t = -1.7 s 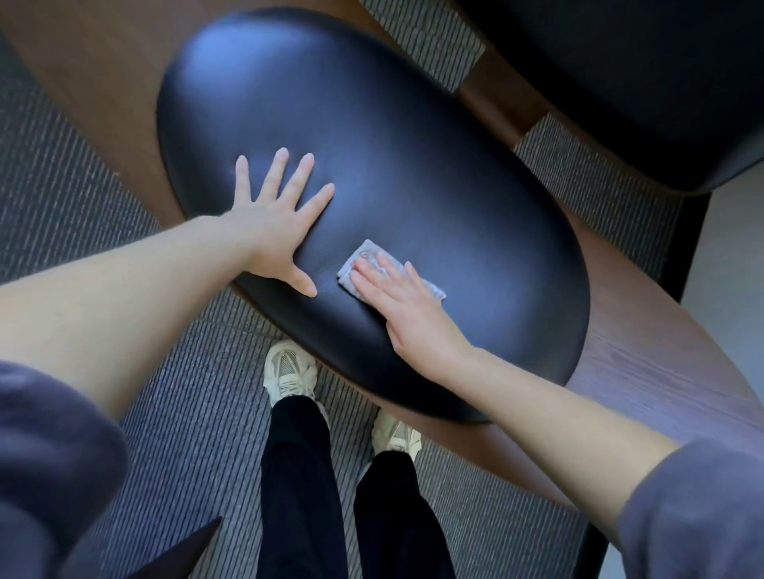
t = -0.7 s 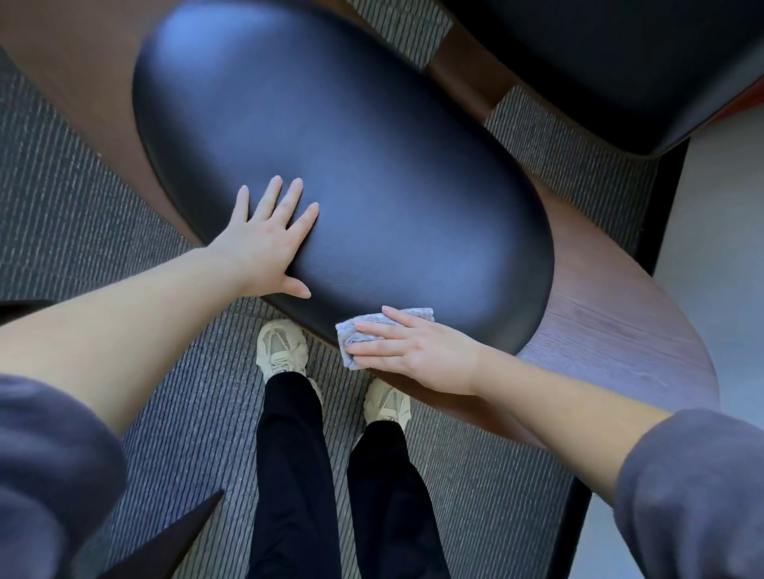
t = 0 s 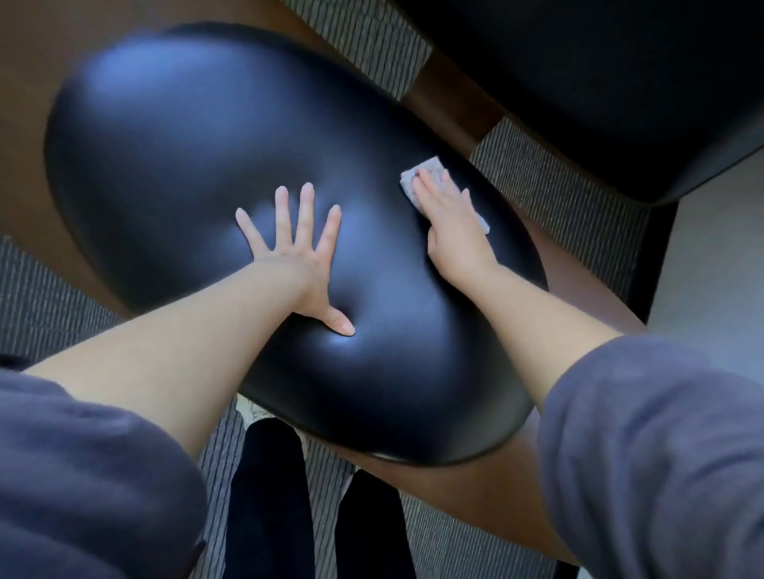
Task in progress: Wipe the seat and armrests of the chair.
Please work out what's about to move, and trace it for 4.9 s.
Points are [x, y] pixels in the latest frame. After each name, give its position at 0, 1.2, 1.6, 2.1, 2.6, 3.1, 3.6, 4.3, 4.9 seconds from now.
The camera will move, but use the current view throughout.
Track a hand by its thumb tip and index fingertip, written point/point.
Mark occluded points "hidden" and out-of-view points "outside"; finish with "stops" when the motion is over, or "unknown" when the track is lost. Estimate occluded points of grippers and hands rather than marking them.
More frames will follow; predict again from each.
small grey patterned cloth: [430, 181] [443, 225] [385, 330] [341, 412] [412, 411] [498, 211] [504, 201] [548, 336] [458, 448]
left hand: [362, 329]/[327, 202] [362, 332]/[331, 204] [338, 325]/[325, 222] [338, 326]/[319, 243] [369, 338]/[338, 252] [420, 317]/[387, 220] [423, 320]/[393, 214] [373, 327]/[373, 238] [285, 360]/[314, 279]
right hand: [447, 226]/[421, 175] [470, 279]/[427, 233] [412, 378]/[361, 335] [359, 451]/[328, 447] [427, 448]/[390, 436] [510, 262]/[478, 213] [525, 235]/[507, 191] [534, 386]/[553, 327] [407, 469]/[467, 442]

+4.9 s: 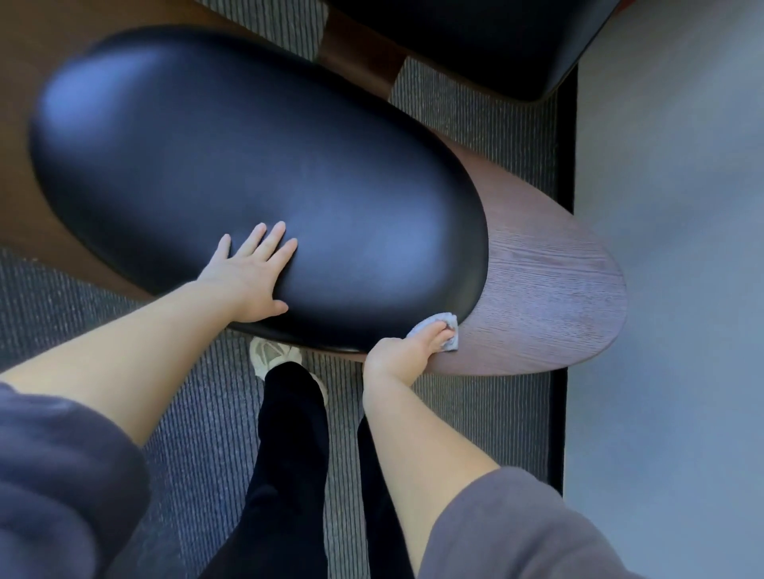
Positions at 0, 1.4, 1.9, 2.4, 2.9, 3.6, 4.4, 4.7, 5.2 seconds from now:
small grey patterned cloth: [437, 327] [457, 202] [454, 176] [423, 297] [324, 322] [82, 209] [144, 23] [286, 51] [392, 105]
left hand: [289, 302]/[290, 234] [375, 288]/[326, 233] [376, 288]/[327, 231] [345, 291]/[324, 238] [247, 305]/[225, 257] [3, 235]/outside [114, 139]/[40, 80] [153, 129]/[89, 67] [156, 132]/[90, 68]
right hand: [404, 352]/[443, 322] [480, 250]/[453, 198] [483, 217]/[454, 173] [453, 316]/[414, 322] [354, 330]/[337, 348] [110, 233]/[89, 239] [188, 53]/[145, 15] [298, 79]/[280, 40] [403, 133]/[391, 92]

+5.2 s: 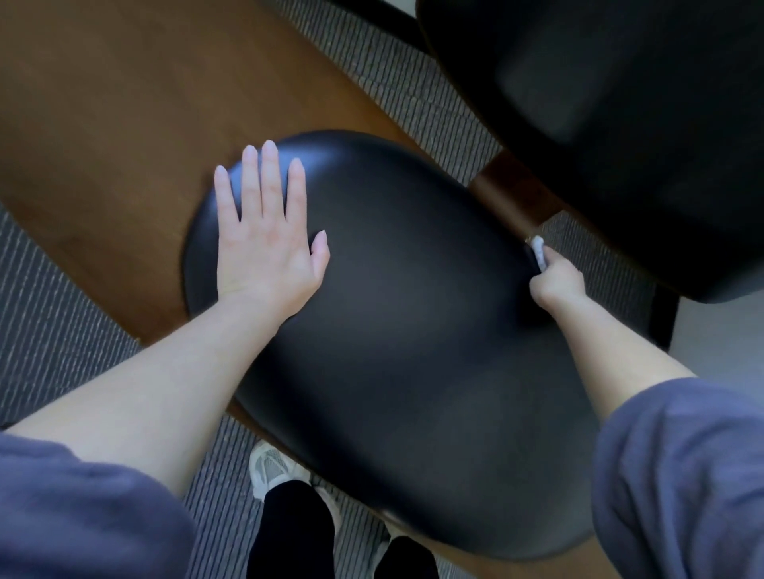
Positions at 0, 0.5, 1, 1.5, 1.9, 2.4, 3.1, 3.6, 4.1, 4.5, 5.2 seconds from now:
small grey patterned cloth: [538, 252] [605, 345] [604, 360] [486, 225] [537, 274] [595, 326] [373, 160] [550, 318] [504, 288] [354, 167] [555, 359]
left hand: [319, 230]/[289, 159] [314, 234]/[289, 163] [315, 241]/[293, 169] [312, 239]/[297, 170] [311, 239]/[296, 172] [313, 241]/[296, 176] [271, 222]/[283, 170] [274, 226]/[281, 168] [274, 229]/[278, 169] [246, 221]/[262, 163] [256, 230]/[245, 161]
right hand: [545, 284]/[539, 239] [606, 374]/[608, 334] [595, 360]/[612, 348] [467, 228]/[492, 212] [521, 285]/[540, 269] [584, 320]/[592, 330] [380, 184]/[380, 144] [535, 330]/[566, 313] [469, 294]/[495, 276] [312, 192]/[339, 149] [515, 370]/[544, 345]

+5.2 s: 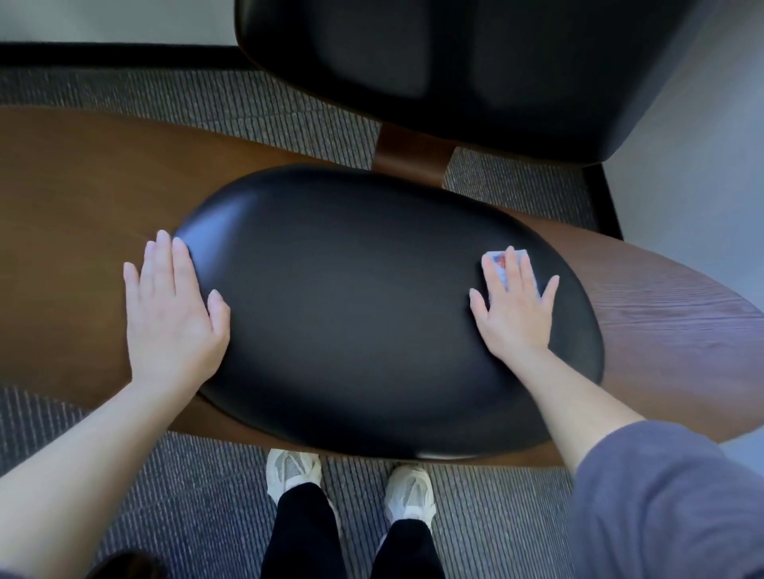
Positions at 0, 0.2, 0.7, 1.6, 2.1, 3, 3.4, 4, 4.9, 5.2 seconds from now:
small grey patterned cloth: [505, 269] [545, 274] [430, 278] [309, 297] [522, 327] [331, 353] [189, 344] [400, 430] [619, 391] [697, 426]
left hand: [210, 294]/[171, 245] [210, 293]/[172, 245] [205, 291]/[174, 244] [150, 323]/[154, 262] [162, 337]/[154, 278] [154, 357]/[157, 290] [91, 355]/[86, 293] [195, 394]/[150, 334] [507, 386]/[518, 354] [579, 434]/[583, 387]
right hand: [479, 294]/[492, 262] [515, 291]/[535, 265] [387, 290]/[409, 269] [291, 352]/[288, 303] [495, 362]/[506, 324] [274, 388]/[306, 336] [205, 404]/[162, 364] [434, 447]/[393, 449] [637, 427]/[606, 371] [712, 446]/[678, 388]

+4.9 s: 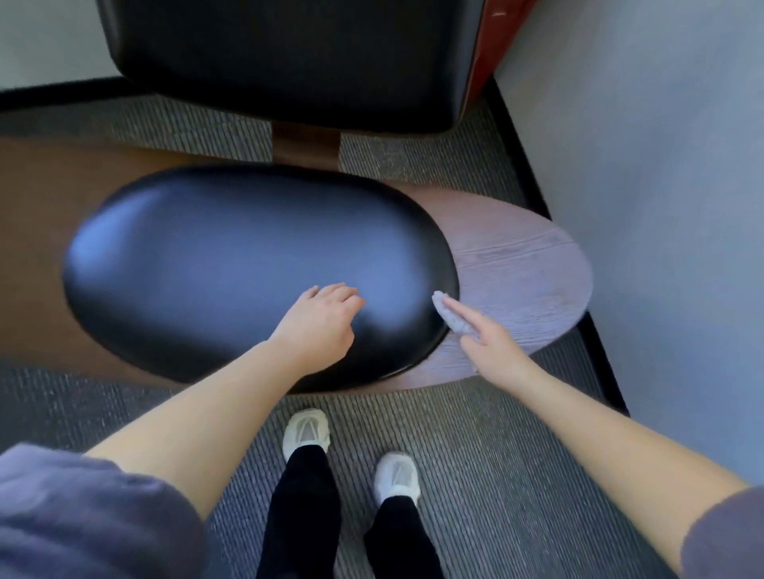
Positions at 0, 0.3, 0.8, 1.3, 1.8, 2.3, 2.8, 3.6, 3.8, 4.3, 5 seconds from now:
small grey patterned cloth: [452, 315] [500, 332] [556, 391] [455, 322] [447, 323] [438, 316] [438, 316] [436, 316] [434, 315] [447, 316] [446, 325]
left hand: [346, 317]/[364, 293] [414, 351]/[422, 315] [468, 375]/[458, 340] [451, 369]/[454, 346] [451, 382]/[453, 345] [453, 382]/[452, 343] [451, 381]/[453, 344] [449, 380]/[452, 345] [459, 372]/[454, 344] stops
right hand: [469, 343]/[440, 300] [511, 346]/[484, 303] [559, 397]/[542, 361] [456, 340]/[457, 315] [461, 320]/[457, 291] [434, 322]/[448, 287] [433, 322]/[446, 287] [432, 323]/[445, 289] [430, 322]/[442, 288] [437, 331]/[456, 298] [456, 327]/[454, 300]

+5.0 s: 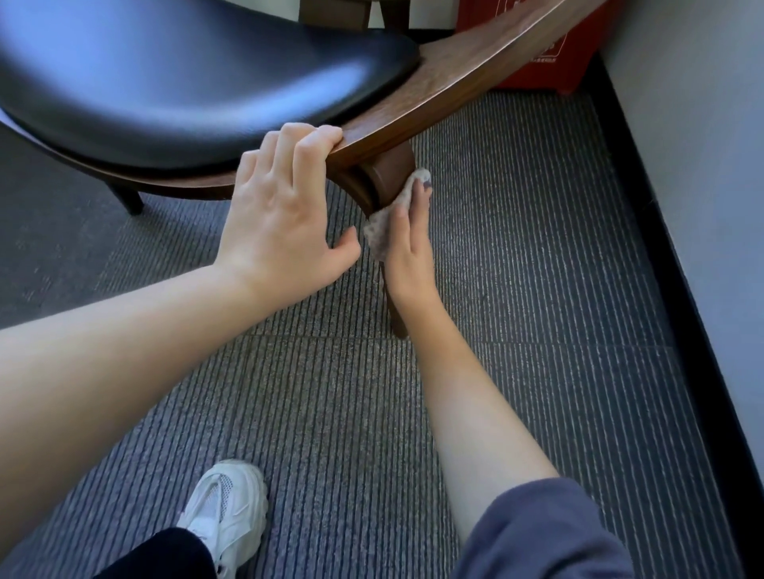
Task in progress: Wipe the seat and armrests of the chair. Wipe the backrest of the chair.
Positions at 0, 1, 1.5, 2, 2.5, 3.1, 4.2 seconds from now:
small grey patterned cloth: [392, 212] [402, 278] [402, 321] [399, 222] [307, 248] outside outside
left hand: [352, 225]/[331, 132] [354, 227]/[330, 144] [357, 220]/[331, 133] [348, 229]/[332, 137] [235, 195]/[266, 148] outside outside
right hand: [399, 203]/[420, 182] [394, 288]/[424, 261] [393, 299]/[399, 304] [375, 252]/[420, 200] [314, 281]/[314, 220] outside outside

